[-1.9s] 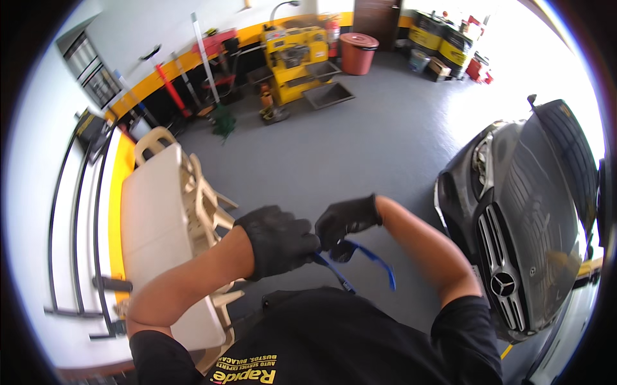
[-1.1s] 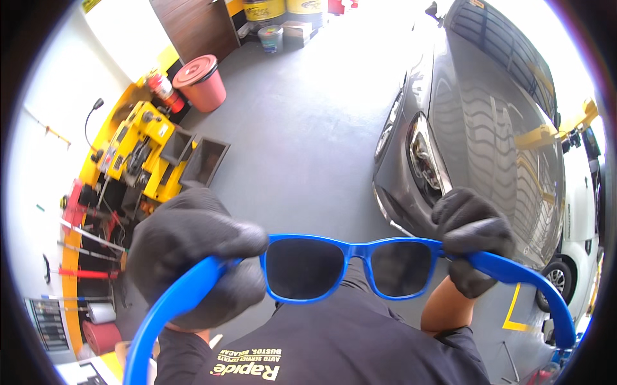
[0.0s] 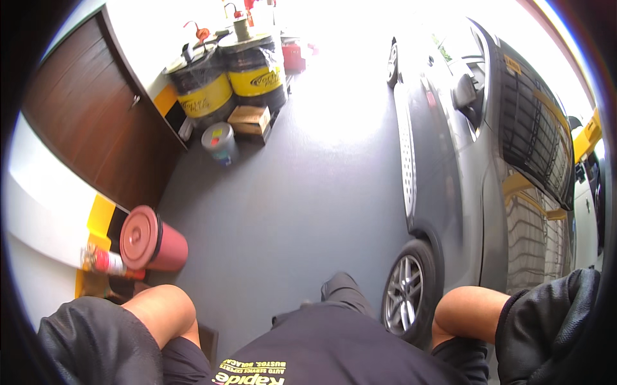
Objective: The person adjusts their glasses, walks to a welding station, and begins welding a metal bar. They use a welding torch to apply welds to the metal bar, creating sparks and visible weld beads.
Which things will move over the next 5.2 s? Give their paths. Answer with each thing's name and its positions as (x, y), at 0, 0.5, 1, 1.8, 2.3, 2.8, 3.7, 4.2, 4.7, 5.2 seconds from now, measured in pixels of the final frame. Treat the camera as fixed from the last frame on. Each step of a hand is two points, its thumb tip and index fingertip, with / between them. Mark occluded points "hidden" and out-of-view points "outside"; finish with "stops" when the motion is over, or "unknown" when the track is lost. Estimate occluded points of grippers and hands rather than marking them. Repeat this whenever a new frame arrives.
left hand: outside/(105, 351) (270, 97)/(274, 94) (280, 168)/(279, 174) (319, 81)/(319, 87) (354, 8)/(360, 11) (356, 0)/(362, 2) outside outside (335, 30)/(336, 32) (334, 19)/(337, 20)

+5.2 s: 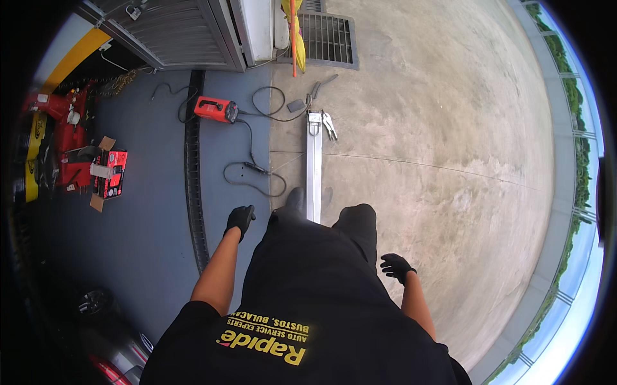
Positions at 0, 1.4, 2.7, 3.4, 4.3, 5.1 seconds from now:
black power plug with cord: (153, 97) (153, 97) (153, 97) (160, 97) (114, 55) (123, 48)
left hand: (251, 209)/(251, 221) (331, 213)/(338, 216) (114, 149)/(121, 153) (112, 119)/(120, 125) (113, 144)/(115, 146) (109, 143)/(110, 148)
right hand: (384, 256)/(382, 257) (395, 95)/(396, 100) (184, 105)/(185, 108) (163, 98)/(162, 98) (112, 54)/(111, 54) (117, 51)/(119, 51)

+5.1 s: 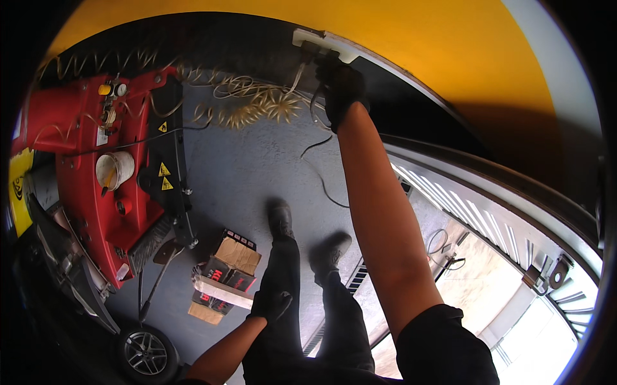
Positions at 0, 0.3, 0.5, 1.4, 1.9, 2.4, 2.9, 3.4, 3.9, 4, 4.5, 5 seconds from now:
black power plug with cord: (326, 60) (313, 51) (305, 46) hidden hidden hidden hidden hidden hidden hidden hidden hidden
left hand: (291, 297)/(285, 296) (283, 298)/(276, 295) (280, 295)/(274, 294) (337, 329)/(329, 323) (346, 335)/(340, 328) (323, 320)/(313, 317) (297, 248)/(290, 244) (308, 333)/(299, 324) (454, 313)/(446, 310) (432, 322)/(423, 320) (414, 363)/(407, 361) (354, 375)/(348, 376)
right hand: (317, 67)/(314, 64) (313, 67)/(309, 71) (308, 188)/(309, 196) (393, 257)/(400, 264) (398, 249)/(406, 259) (344, 294)/(342, 293) (346, 349)/(342, 347) (339, 373)/(334, 372) (358, 379)/(357, 374) (370, 375)/(368, 370) (395, 366)/(391, 365) (432, 358)/(430, 355)

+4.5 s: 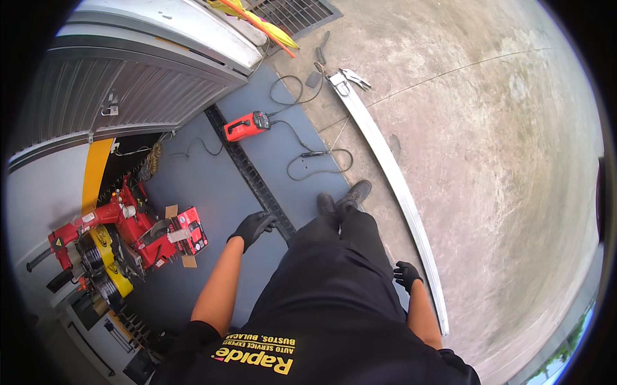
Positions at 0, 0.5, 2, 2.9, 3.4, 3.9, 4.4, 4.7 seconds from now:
left hand: (270, 218)/(273, 222) (269, 276)/(272, 281) (387, 215)/(390, 228) (397, 161)/(398, 172) (369, 150)/(366, 155) (344, 129)/(340, 131) (230, 126)/(226, 122) (231, 130)/(227, 129)
right hand: (399, 261)/(396, 263) (434, 209)/(430, 206) (472, 143)/(471, 146) (410, 133)/(409, 135) (421, 107)/(419, 106) (425, 129)/(424, 128) (439, 139)/(440, 140) (450, 142)/(450, 142)

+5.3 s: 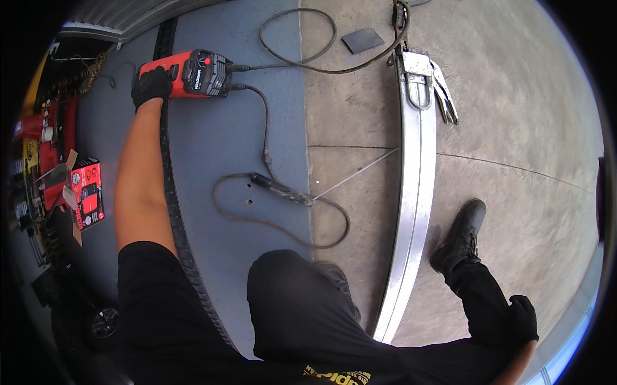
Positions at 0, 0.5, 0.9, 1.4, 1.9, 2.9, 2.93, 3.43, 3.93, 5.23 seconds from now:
left hand: (164, 74)/(160, 73) (157, 82)/(157, 77) (153, 88)/(153, 80) (162, 96)/(155, 84) (161, 97)/(152, 85) (159, 97)/(153, 96) (159, 96)/(153, 96) (153, 99)/(148, 95) (159, 95)/(149, 95) (278, 193)/(277, 187)
right hand: (514, 305)/(511, 301) (514, 302)/(511, 299) (497, 292)/(494, 292) (323, 279)/(323, 282) (339, 277)/(336, 281) (458, 169)/(464, 179) (458, 169)/(464, 179) (457, 171)/(462, 182) (456, 170)/(461, 181) (457, 168)/(455, 167)

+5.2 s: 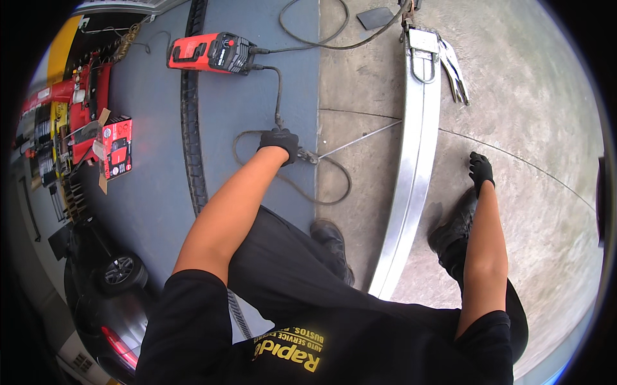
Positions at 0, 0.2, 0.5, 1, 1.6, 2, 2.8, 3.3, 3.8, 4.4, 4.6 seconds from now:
black electrode holder with welding rod: (292, 151) (293, 151) (286, 143) (254, 173) (428, 80) (530, 172) (552, 146) (558, 153) (539, 142) (533, 134) (536, 131)
left hand: (288, 149)/(289, 144) (288, 150)/(288, 147) (284, 145)/(284, 144) (242, 166)/(246, 162) (405, 109)/(405, 119) (457, 221)/(464, 192) (391, 194)/(392, 187) (384, 198)/(387, 186) (373, 193)/(373, 185) (374, 197)/(373, 190) (378, 198)/(378, 190)
right hand: (471, 153)/(470, 153) (472, 157)/(470, 156) (479, 144)/(476, 146) (382, 160)/(380, 170) (385, 149)/(410, 95) (503, 193)/(509, 167) (566, 143)/(533, 124) (566, 154)/(542, 120) (527, 118)/(516, 128) (519, 116)/(514, 117) (528, 124)/(515, 117)

